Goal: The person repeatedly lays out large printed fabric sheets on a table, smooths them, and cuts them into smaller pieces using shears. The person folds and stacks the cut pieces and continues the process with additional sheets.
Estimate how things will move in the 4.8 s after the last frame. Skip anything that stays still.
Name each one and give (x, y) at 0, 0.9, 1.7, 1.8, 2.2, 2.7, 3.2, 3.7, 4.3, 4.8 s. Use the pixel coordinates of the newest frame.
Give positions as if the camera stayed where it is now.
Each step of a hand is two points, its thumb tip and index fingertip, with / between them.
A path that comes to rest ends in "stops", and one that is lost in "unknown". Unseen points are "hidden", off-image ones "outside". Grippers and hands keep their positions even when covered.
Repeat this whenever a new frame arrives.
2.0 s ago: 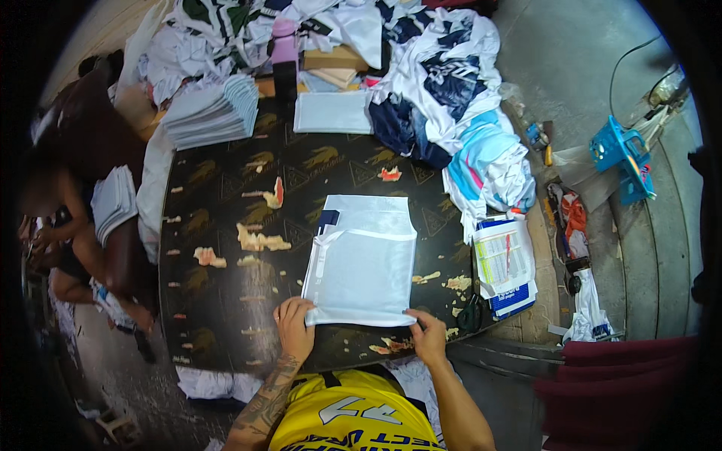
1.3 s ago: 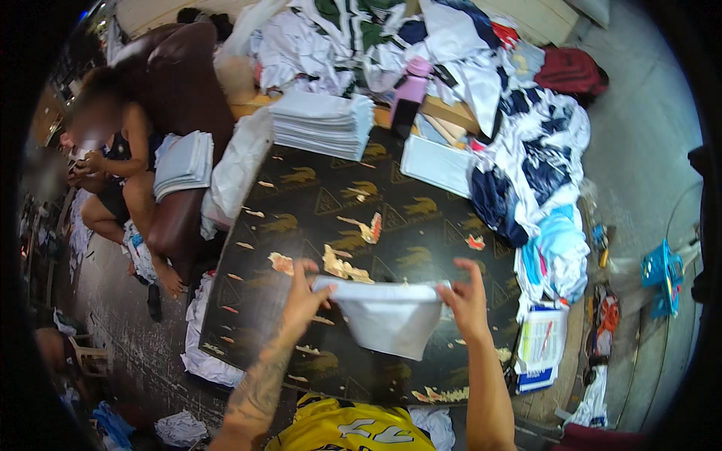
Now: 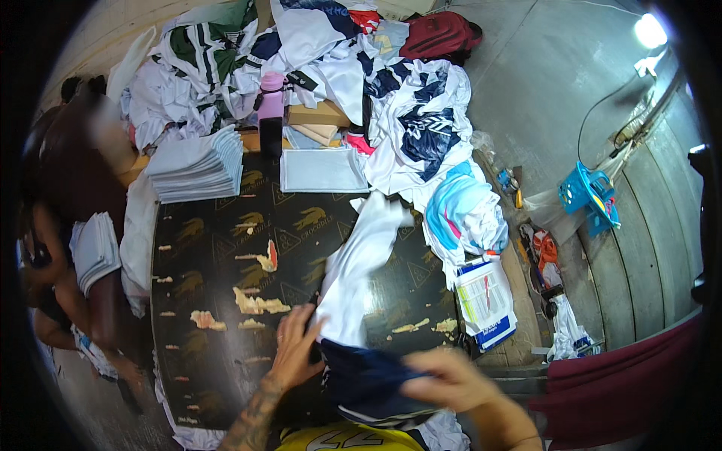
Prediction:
navy and white printed fabric sheet: (359, 316) (207, 313) (221, 376) (227, 417) (264, 367) (275, 348) (291, 309) (301, 315) (315, 334) (306, 333)
large green-handled shears: (463, 331) (463, 331) (463, 331) (463, 331) (463, 331) (463, 331) (459, 339) (456, 345) (428, 389) (416, 386)
left hand: (325, 363)/(324, 326) (188, 385)/(194, 383) unknown
right hand: (407, 390)/(415, 387) (325, 349)/(328, 325) (430, 139)/(411, 100) (475, 143)/(474, 101) (430, 348)/(414, 320) (374, 399)/(387, 368) (411, 287)/(428, 256) (455, 354)/(461, 352) (446, 409)/(443, 394) (425, 406)/(437, 398)

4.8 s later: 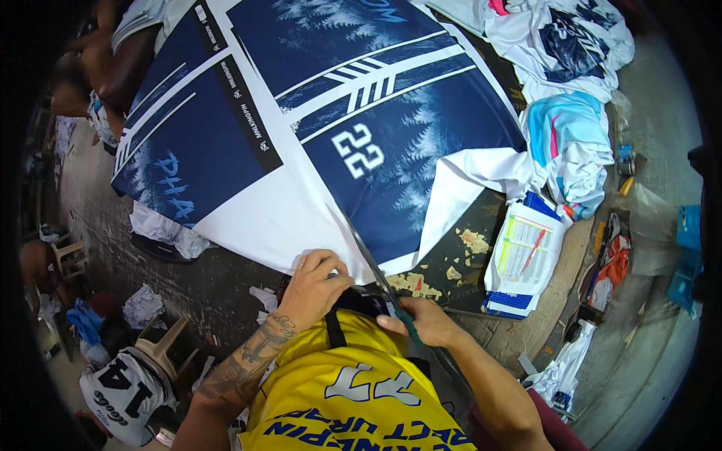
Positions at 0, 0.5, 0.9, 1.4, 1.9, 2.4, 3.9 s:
navy and white printed fabric sheet: (305, 130) (286, 122) (289, 110) (291, 117) (238, 55) (313, 120) outside
large green-handled shears: (387, 289) (347, 225) (313, 157) (271, 90) (235, 25) (366, 143) (525, 276)
left hand: (345, 290)/(349, 283) (346, 302)/(349, 291) (345, 296)/(351, 286) (361, 283)/(369, 290) (223, 57)/(209, 62) (151, 182)/(125, 187) outside
right hand: (376, 322)/(396, 324) (332, 254)/(363, 266) (291, 177)/(330, 202) (246, 104)/(283, 132) (218, 32)/(246, 57) (347, 174)/(374, 201) (587, 333)/(608, 316)

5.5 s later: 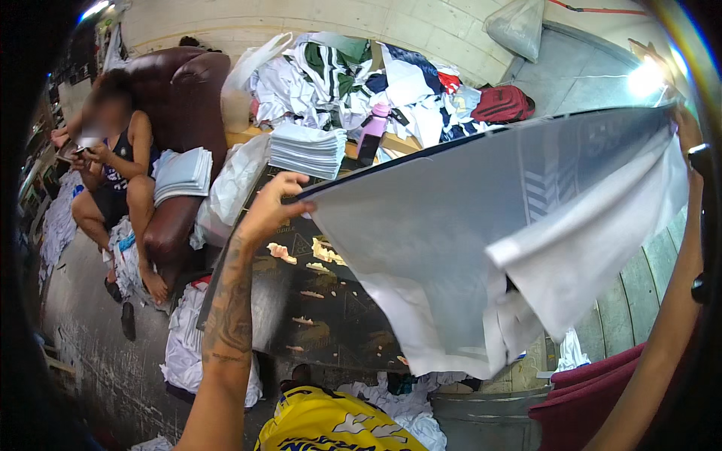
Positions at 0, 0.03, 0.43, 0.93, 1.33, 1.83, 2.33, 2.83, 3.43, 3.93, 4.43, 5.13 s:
navy and white printed fabric sheet: (485, 231) (485, 231) (420, 277) (452, 309) (382, 279) (342, 241) (341, 268) (338, 296) (343, 307) (338, 297) stops
left hand: (310, 203)/(308, 194) (306, 200)/(306, 193) (264, 191)/(261, 184) (142, 144)/(140, 144) (153, 115)/(152, 115) (98, 207)/(98, 206) (204, 311)/(201, 310) (249, 260)/(242, 240) (263, 223)/(261, 201) (321, 246)/(324, 233) (364, 248)/(364, 237) (416, 285)/(415, 284)
right hand: (672, 103)/(671, 96) (674, 115)/(673, 110) (617, 256)/(622, 248) (598, 321)/(597, 317) (557, 260)/(555, 261) (554, 292)/(553, 290) (453, 342)/(457, 341) (412, 313)/(420, 299) (417, 335)/(422, 323) (451, 313)/(459, 303) (463, 291)/(472, 276) (498, 348)/(499, 352)

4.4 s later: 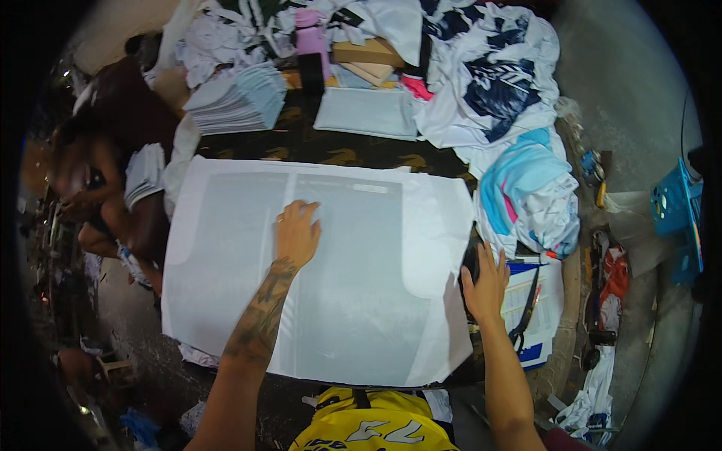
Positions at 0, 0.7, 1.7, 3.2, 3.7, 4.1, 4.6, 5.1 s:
navy and white printed fabric sheet: (316, 271) (316, 271) (328, 267) (338, 275) (334, 272) (334, 272) (329, 277) (327, 271)
large green-handled shears: (522, 321) (522, 342) (428, 370) (407, 380) (422, 355) (469, 325) (469, 321) (437, 345)
left hand: (313, 220)/(312, 206) (387, 270)/(387, 266) (378, 363)/(380, 359) (382, 377)/(383, 373) (388, 357)/(397, 346) (394, 286)/(400, 277) (401, 350)/(407, 333) (387, 373)/(397, 367)
right hand: (467, 274)/(484, 250) (506, 359)/(509, 361) (400, 388)/(415, 395) (383, 395)/(385, 413) (403, 368)/(407, 391) (481, 356)/(491, 350) (478, 351)/(495, 341) (427, 376)/(447, 381)

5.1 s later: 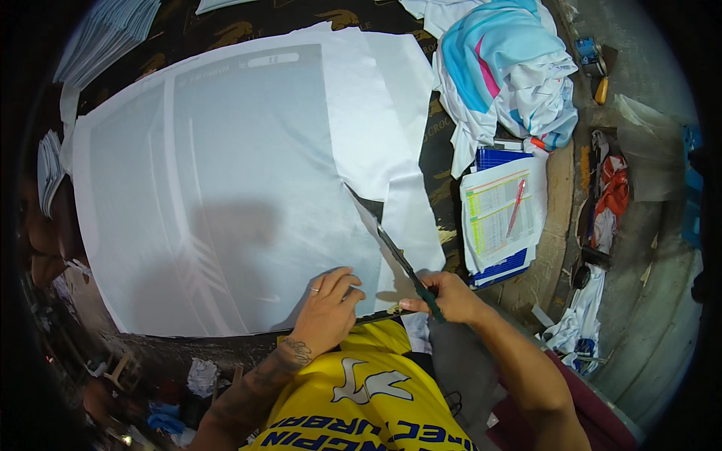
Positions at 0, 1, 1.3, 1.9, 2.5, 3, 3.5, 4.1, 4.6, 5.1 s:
navy and white printed fabric sheet: (248, 186) (238, 183) (233, 182) (211, 165) (212, 165) (214, 167) (211, 173) (195, 178) (150, 169) (175, 184)
large green-handled shears: (403, 263) (340, 163) (337, 137) (396, 55) (388, 51) (365, 53) (337, 51) (280, 57) (236, 65) (192, 77)
left hand: (348, 308)/(359, 298) (329, 312)/(334, 311) (335, 304)/(343, 296) (321, 116)/(323, 90) (323, 116)/(324, 91) (325, 115)/(325, 89) (328, 113)/(328, 87) (334, 111)/(320, 86) (129, 148)/(123, 136) (235, 222)/(234, 204)
right hand: (397, 305)/(421, 304) (313, 190)/(338, 224) (310, 152)/(336, 186) (422, 78)/(440, 68) (419, 73)/(440, 60) (390, 76)/(408, 60) (359, 73)/(391, 55) (293, 77)/(332, 51) (243, 89)/(284, 56) (200, 98)/(228, 60)

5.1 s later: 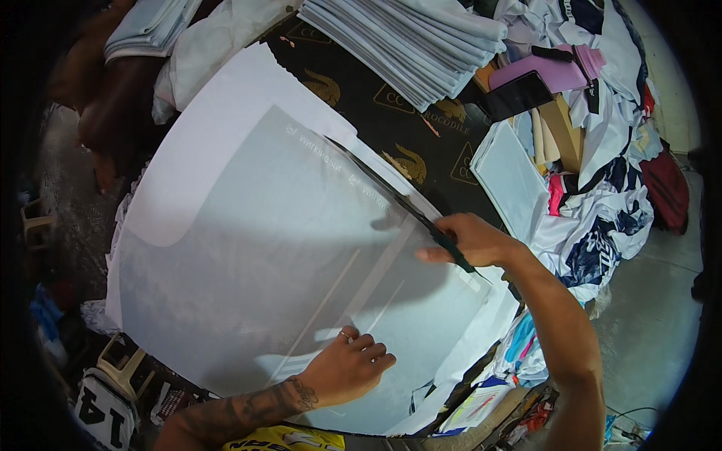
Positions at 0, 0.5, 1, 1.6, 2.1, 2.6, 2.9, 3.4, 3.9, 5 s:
navy and white printed fabric sheet: (299, 259) (284, 253) (297, 265) (369, 315) (344, 326) (325, 353) (327, 350) (332, 341) (331, 340) (333, 363)
large green-handled shears: (417, 216) (384, 185) (408, 200) outside (308, 421) (282, 428) (273, 423) (260, 402) (206, 394) (192, 384)
left hand: (375, 372)/(386, 362) (376, 374)/(384, 369) (387, 412)/(398, 404) (328, 352)/(330, 346) (251, 383)/(252, 373) (257, 404)/(259, 400) (259, 406)/(259, 403) (248, 411)/(244, 404) (216, 290)/(209, 274) (264, 355)/(277, 352)
right hand: (420, 262)/(457, 251) (383, 230)/(429, 224) (403, 251)/(447, 250) outside (306, 447)/(321, 419) (270, 448)/(282, 438) (265, 444)/(278, 444) (249, 420)/(262, 418) (185, 401)/(175, 402) (163, 385)/(158, 385)

